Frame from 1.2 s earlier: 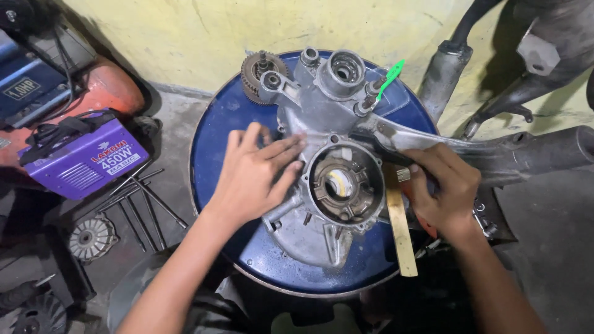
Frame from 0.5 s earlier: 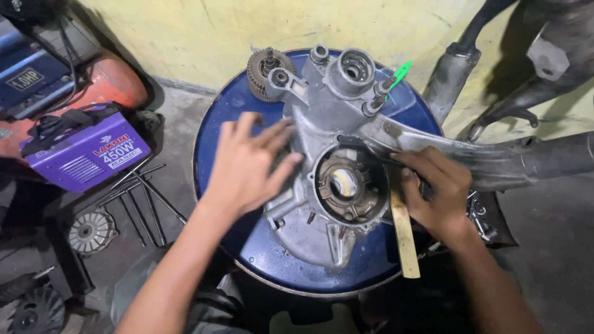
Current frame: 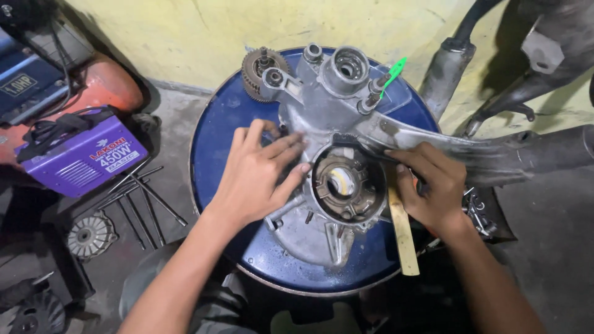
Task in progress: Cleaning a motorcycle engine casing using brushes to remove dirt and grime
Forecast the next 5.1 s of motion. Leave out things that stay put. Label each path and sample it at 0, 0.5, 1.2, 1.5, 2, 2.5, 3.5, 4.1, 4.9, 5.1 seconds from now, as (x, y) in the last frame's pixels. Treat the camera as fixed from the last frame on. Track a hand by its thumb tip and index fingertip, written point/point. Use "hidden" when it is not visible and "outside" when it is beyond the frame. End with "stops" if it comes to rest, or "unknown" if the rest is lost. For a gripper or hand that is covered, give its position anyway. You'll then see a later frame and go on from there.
black-handled cleaning brush: (379, 152) (378, 154) (385, 155) (387, 157) (388, 157) (387, 156) (389, 158) stops
left hand: (306, 166)/(304, 148) (321, 161)/(324, 151) (320, 168)/(324, 154) (318, 166)/(324, 139) (319, 166)/(314, 157) (324, 170)/(317, 152) (320, 150)/(309, 138) (312, 161)/(304, 160) (332, 152)/(324, 139) (317, 142)/(300, 139)
right hand: (400, 162)/(387, 156) (403, 160)/(388, 156) (409, 164)/(395, 158) (410, 165)/(396, 160) (413, 165)/(397, 159) (411, 166)/(397, 161) (414, 167)/(402, 161) (412, 164)/(397, 160) (414, 165)/(402, 160) (419, 166)/(405, 161)

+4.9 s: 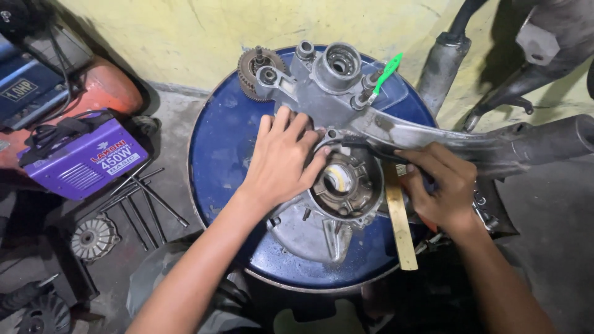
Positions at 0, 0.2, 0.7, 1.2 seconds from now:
left hand: (326, 149)/(319, 136) (311, 140)/(295, 136) (323, 159)/(318, 137) (316, 170)/(319, 148)

